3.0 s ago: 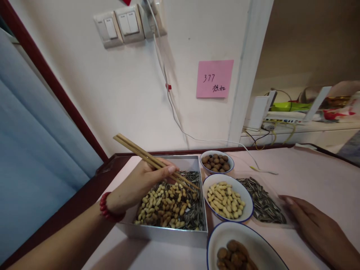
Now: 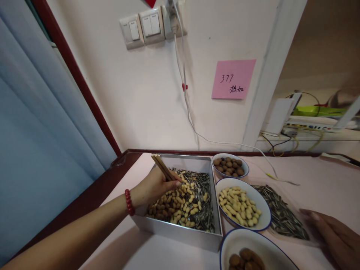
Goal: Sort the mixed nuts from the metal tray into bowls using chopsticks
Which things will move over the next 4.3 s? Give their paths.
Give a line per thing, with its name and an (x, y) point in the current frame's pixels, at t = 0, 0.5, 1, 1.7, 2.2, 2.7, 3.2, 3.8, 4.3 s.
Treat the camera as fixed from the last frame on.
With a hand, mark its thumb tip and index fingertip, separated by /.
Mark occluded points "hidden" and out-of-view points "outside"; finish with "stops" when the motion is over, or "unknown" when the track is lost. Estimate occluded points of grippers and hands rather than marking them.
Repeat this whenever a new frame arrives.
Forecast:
pair of wooden chopsticks: (168, 173) (171, 177) (160, 168) (169, 169) (164, 156) (203, 160) (166, 159) (179, 172) (179, 174)
pale peanut in shell: hidden hidden hidden (184, 192) (200, 178) (244, 189) hidden hidden hidden
left hand: (182, 185)/(182, 184) (184, 185)/(184, 187) (179, 177)/(176, 179) (184, 179)/(179, 181) (182, 161)/(181, 163) (227, 168)/(220, 173) (191, 167)/(184, 170) (193, 181)/(190, 183) (193, 183)/(194, 184)

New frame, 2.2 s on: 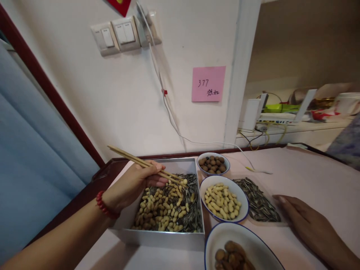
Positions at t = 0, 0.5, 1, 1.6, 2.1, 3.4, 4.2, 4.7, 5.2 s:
pair of wooden chopsticks: (146, 164) (185, 164) (149, 166) (164, 178) (165, 180) (167, 186) (170, 166) (151, 163) (162, 182)
pale peanut in shell: (184, 181) (222, 187) hidden hidden hidden hidden hidden hidden hidden
left hand: (166, 167)/(165, 169) (206, 169)/(202, 174) (173, 172)/(169, 176) (178, 185)/(176, 188) (179, 187)/(180, 188) (181, 188)/(184, 190) (186, 168)/(186, 171) (180, 171)/(179, 173) (178, 195)/(180, 197)

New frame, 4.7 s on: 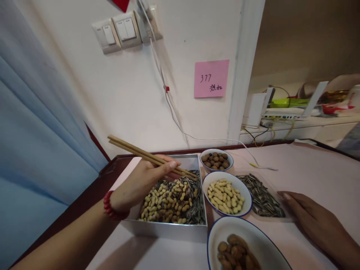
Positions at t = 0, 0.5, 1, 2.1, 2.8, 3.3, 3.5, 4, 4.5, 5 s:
pair of wooden chopsticks: (154, 158) (165, 177) (166, 179) (158, 160) (149, 161) (149, 179) (151, 176) (147, 176) (169, 158) (155, 156)
pale peanut in shell: hidden hidden hidden hidden hidden hidden hidden (166, 201) (207, 181) hidden
left hand: (183, 166)/(182, 168) (181, 189)/(183, 191) (181, 192)/(184, 193) (176, 163)/(177, 165) (175, 169)/(175, 170) (168, 193)/(169, 192) (170, 190)/(169, 191) (168, 184)/(165, 187) (194, 165)/(192, 166) (181, 163)/(180, 164)

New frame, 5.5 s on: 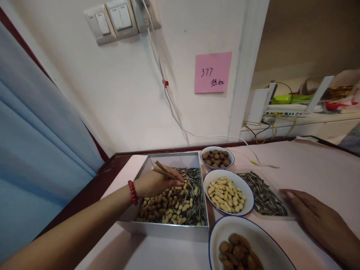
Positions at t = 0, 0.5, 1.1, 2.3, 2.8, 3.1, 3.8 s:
pair of wooden chopsticks: (168, 174) (173, 177) (177, 175) (170, 155) (157, 165) (165, 170) (157, 165)
left hand: (183, 182)/(185, 182) (185, 186)/(187, 186) (187, 185)/(189, 187) (195, 161)/(194, 163) (179, 176)/(178, 178) (181, 179)/(179, 181) (178, 172)/(174, 177)

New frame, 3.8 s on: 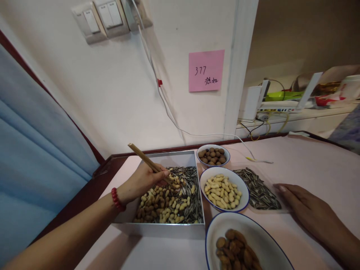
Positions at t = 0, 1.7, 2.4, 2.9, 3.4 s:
pair of wooden chopsticks: (152, 166) (175, 173) (178, 183) (177, 175) (155, 158)
pale peanut in shell: hidden hidden hidden (191, 193) (185, 176)
left hand: (173, 172)/(170, 177) (188, 184)/(191, 184) (191, 192)/(196, 193) (189, 184)/(191, 185) (175, 161)/(174, 164)

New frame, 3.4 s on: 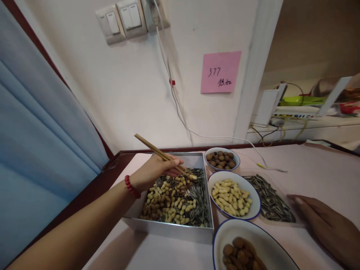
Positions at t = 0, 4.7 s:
pair of wooden chopsticks: (165, 156) (166, 190)
left hand: (185, 162)/(183, 164) (190, 206)/(192, 208)

